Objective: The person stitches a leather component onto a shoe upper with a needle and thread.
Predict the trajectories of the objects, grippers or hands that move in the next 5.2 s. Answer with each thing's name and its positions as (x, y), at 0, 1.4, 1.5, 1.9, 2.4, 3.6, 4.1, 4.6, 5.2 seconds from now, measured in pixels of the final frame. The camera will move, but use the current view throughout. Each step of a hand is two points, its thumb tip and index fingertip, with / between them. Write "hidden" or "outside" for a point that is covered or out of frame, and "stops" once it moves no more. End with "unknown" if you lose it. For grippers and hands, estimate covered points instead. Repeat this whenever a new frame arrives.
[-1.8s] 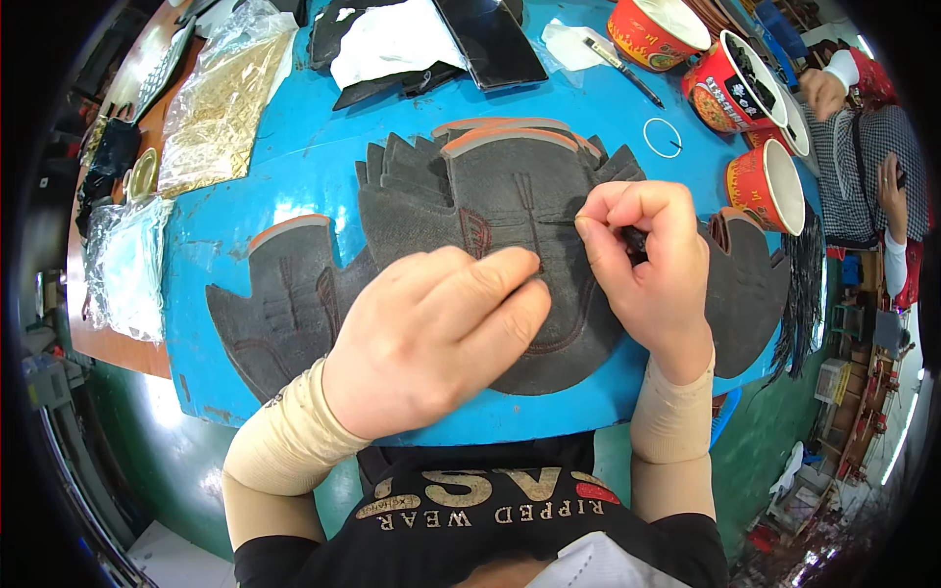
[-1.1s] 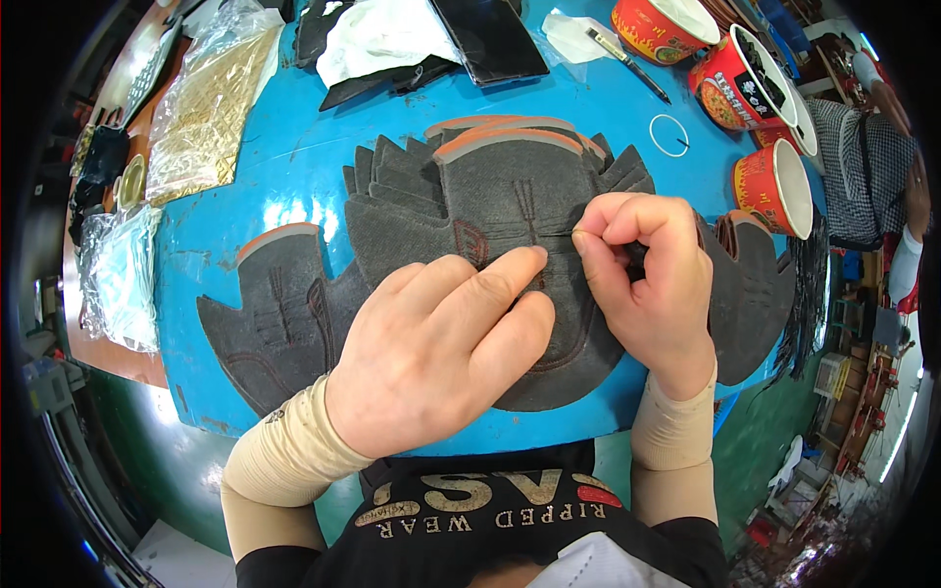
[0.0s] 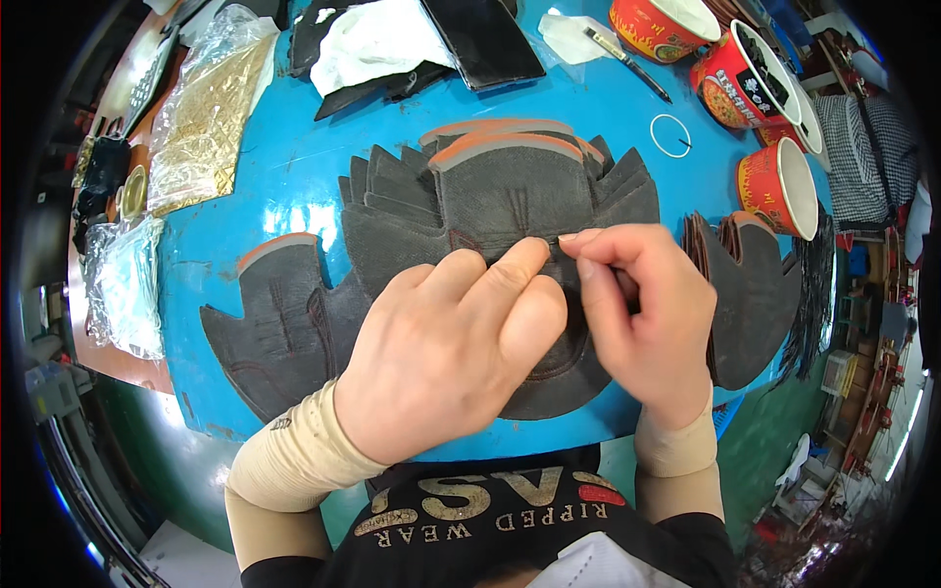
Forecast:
short thin black strip: hidden (514, 241) (509, 241) (511, 243) (520, 247) (520, 247) (511, 252) (505, 254) (498, 255)
left hand: (503, 319)/(523, 299) (462, 339)/(479, 300) (463, 339)/(479, 301) (472, 329)/(488, 267) (471, 324)/(494, 254) (458, 342)/(490, 252) (461, 334)/(489, 251) (452, 320)/(493, 250) (453, 321)/(493, 254)
right hand: (587, 260)/(594, 248) (549, 250)/(560, 245) (542, 253)/(552, 247) (546, 255)/(552, 249) (685, 205)/(676, 190) (673, 253)/(667, 235) (570, 309)/(548, 275) (565, 296)/(540, 269) (635, 228)/(636, 206)

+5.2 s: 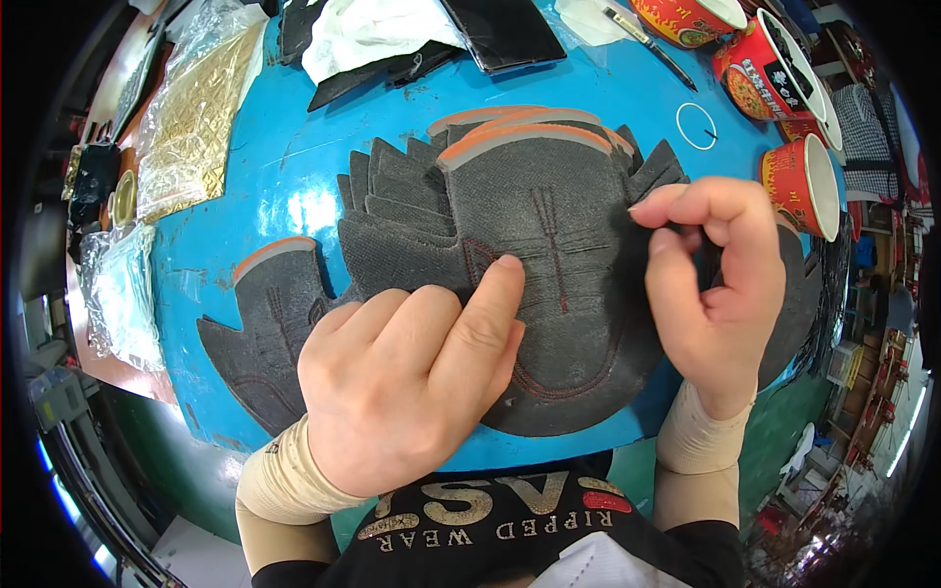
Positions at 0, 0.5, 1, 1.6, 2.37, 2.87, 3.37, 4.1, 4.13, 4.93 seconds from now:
left hand: (468, 331)/(513, 262) (451, 345)/(526, 274) (453, 342)/(532, 273) (453, 349)/(532, 276) (451, 347)/(533, 276) (458, 325)/(522, 259) (468, 317)/(531, 249) (465, 267)/(507, 221) (470, 267)/(516, 224) (479, 292)/(521, 239)
right hand: (664, 232)/(670, 211) (600, 245)/(619, 229) (588, 249)/(619, 233) (604, 255)/(625, 235) (597, 256)/(619, 245) (616, 244)/(630, 238) (622, 241)/(599, 224) (744, 215)/(756, 133) (738, 210)/(749, 133) (797, 199)/(773, 160)

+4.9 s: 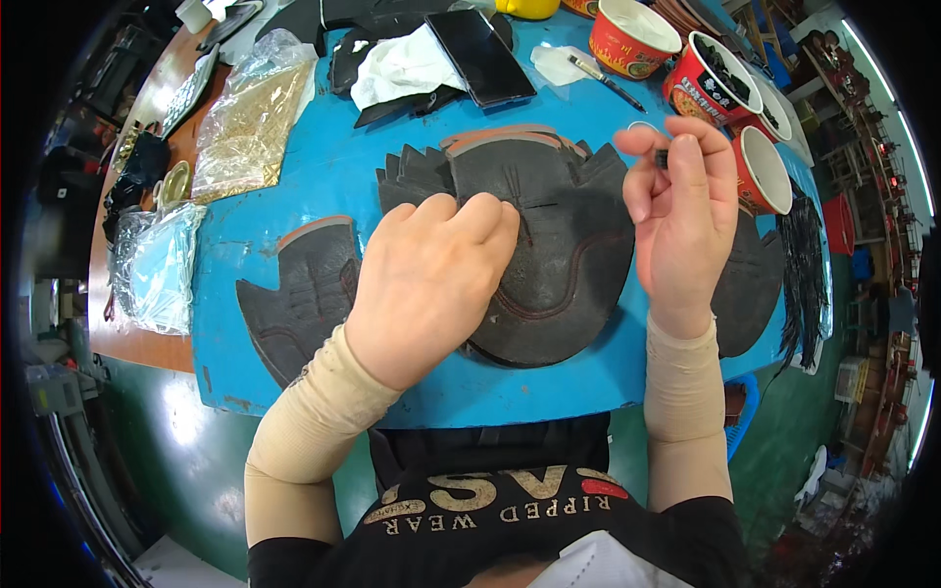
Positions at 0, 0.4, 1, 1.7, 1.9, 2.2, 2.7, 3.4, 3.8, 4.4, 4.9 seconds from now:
bundle of short black strips: (663, 159) (625, 155) (537, 235) (523, 219) (489, 199) (425, 177) (485, 268) (483, 284) hidden hidden hidden
bundle of short black strips: hidden hidden hidden hidden hidden (531, 233) (530, 248) (535, 250) (521, 271) hidden hidden
short thin black strip: hidden hidden hidden hidden hidden hidden hidden hidden (548, 279) (570, 219) (551, 225)
left hand: (475, 257)/(504, 213) (479, 204)/(498, 172) (525, 254)/(530, 208) (487, 232)/(507, 208) (460, 205)/(506, 185) (419, 192)/(432, 158) (525, 272)/(538, 229) (539, 291)/(541, 245) (515, 290)/(524, 267) (522, 344)/(551, 295) (522, 324)/(555, 279)
right hand: (691, 142)/(670, 123) (658, 151)/(611, 123) (553, 250)/(554, 219) (547, 274)/(589, 238) (508, 298)/(519, 284) (530, 264)/(548, 232) (539, 275)/(561, 248) (553, 279)/(593, 249) (568, 279)/(600, 247) (597, 226)/(630, 213) (572, 235)/(593, 222)

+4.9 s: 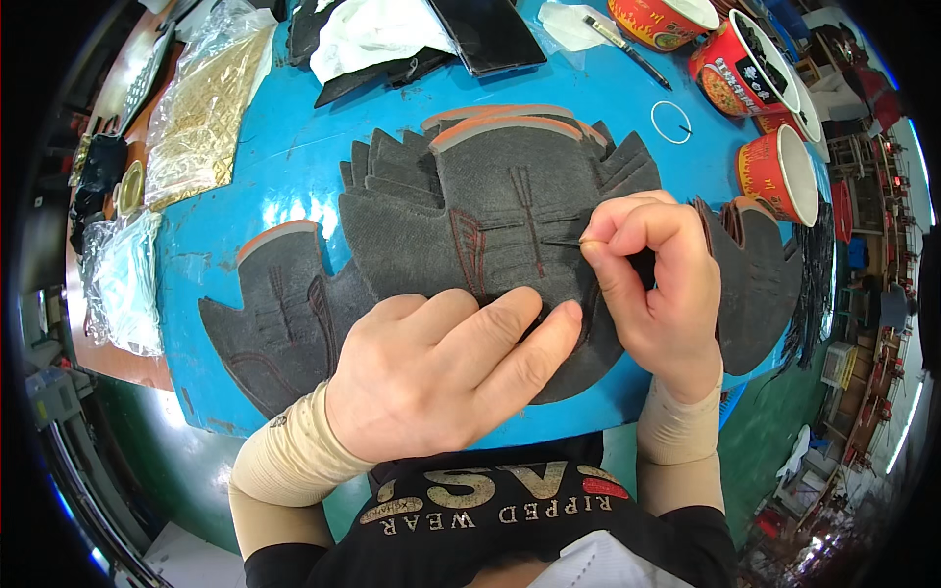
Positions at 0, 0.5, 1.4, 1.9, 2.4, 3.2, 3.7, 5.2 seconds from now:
bundle of short black strips: hidden hidden hidden (509, 296) (560, 333) hidden hidden hidden
left hand: (519, 352)/(562, 311) (520, 319)/(551, 285) (513, 312)/(552, 278) (517, 332)/(529, 258) (549, 370)/(561, 327) (466, 352)/(486, 313) (462, 359)/(484, 317) (472, 343)/(492, 303)
right hand: (582, 246)/(612, 241) (585, 245)/(611, 242) (587, 231)/(612, 224) (675, 245)/(707, 225) (562, 345)/(609, 349) (562, 242)/(595, 252) (546, 246)/(568, 255) (574, 275)/(545, 274)

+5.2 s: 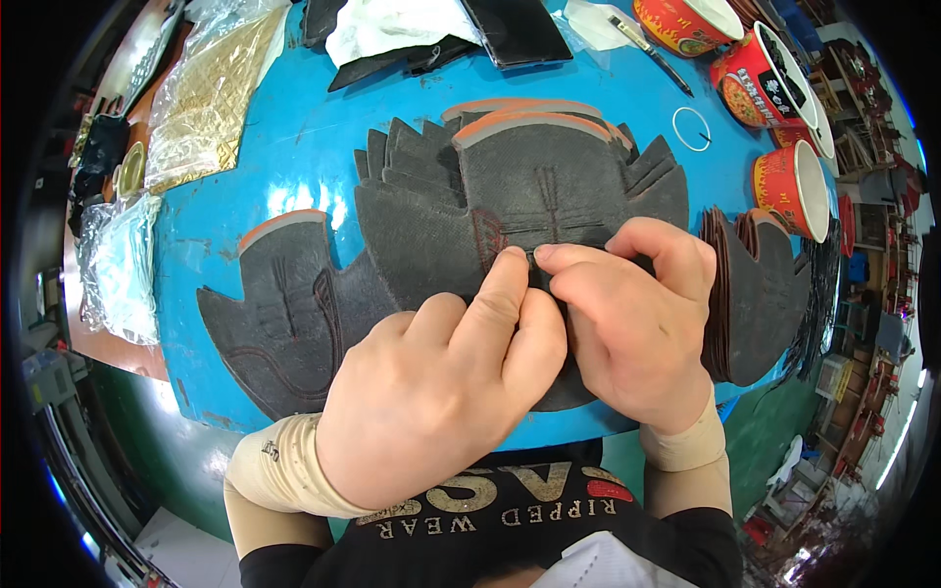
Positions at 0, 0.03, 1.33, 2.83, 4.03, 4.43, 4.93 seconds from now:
bundle of short black strips: hidden hidden (571, 251) (561, 291) (545, 344) (553, 359) (554, 354)
bundle of short black strips: hidden hidden (463, 254) (496, 251) hidden hidden hidden
left hand: (486, 343)/(511, 303) (485, 341)/(511, 300) (498, 288)/(504, 223) (481, 254)/(530, 206) (551, 370)/(558, 332) (550, 378)/(562, 334) (554, 375)/(563, 339)
right hand: (594, 277)/(568, 276) (594, 276)/(570, 273) (598, 246)/(593, 240) (592, 299)/(618, 306) (564, 363)/(615, 375) (568, 367)/(627, 367) (592, 360)/(643, 344)

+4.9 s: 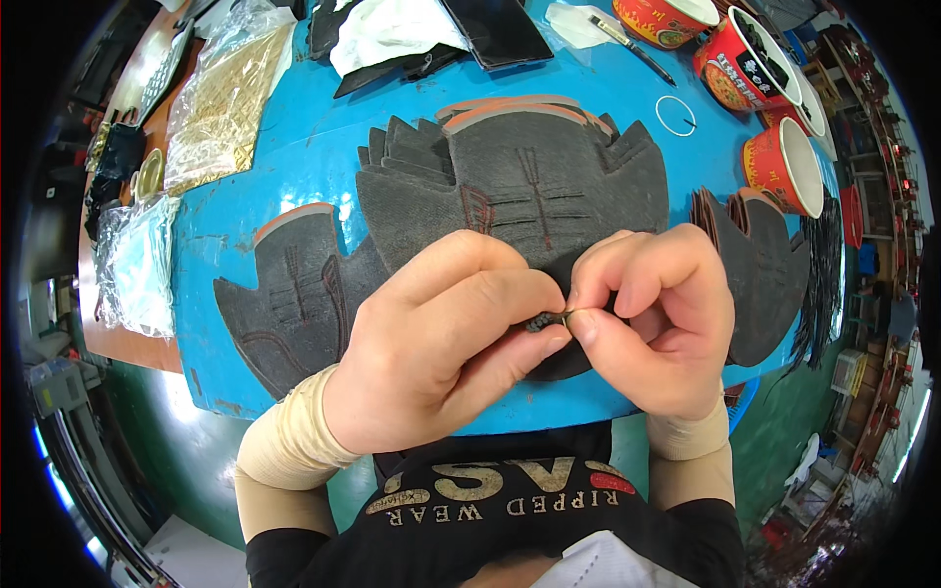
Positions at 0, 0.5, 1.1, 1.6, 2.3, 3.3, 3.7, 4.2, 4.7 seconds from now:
bundle of short black strips: (541, 320) hidden hidden hidden hidden (510, 251) (545, 285) (527, 319) hidden
short thin black strip: (563, 315) (584, 234) (566, 239) (574, 236) hidden (571, 233) (571, 233) (571, 233) hidden
short thin black strip: hidden hidden hidden hidden hidden hidden hidden (549, 315) (541, 242)
left hand: (543, 344)/(547, 304) (552, 370)/(574, 327) (542, 348)/(567, 311) (532, 306)/(555, 273) (531, 308)/(550, 276) (527, 285)/(528, 224) (542, 320)/(560, 261) (511, 336)/(526, 310) (470, 352)/(485, 331)
right hand: (578, 325)/(624, 304) (608, 237)/(632, 228) (603, 239)/(623, 231) (603, 237)/(625, 236) (585, 226)/(615, 211) (592, 257)/(635, 240) (572, 304)/(602, 281) (567, 310)/(618, 308) (571, 245)/(599, 254)

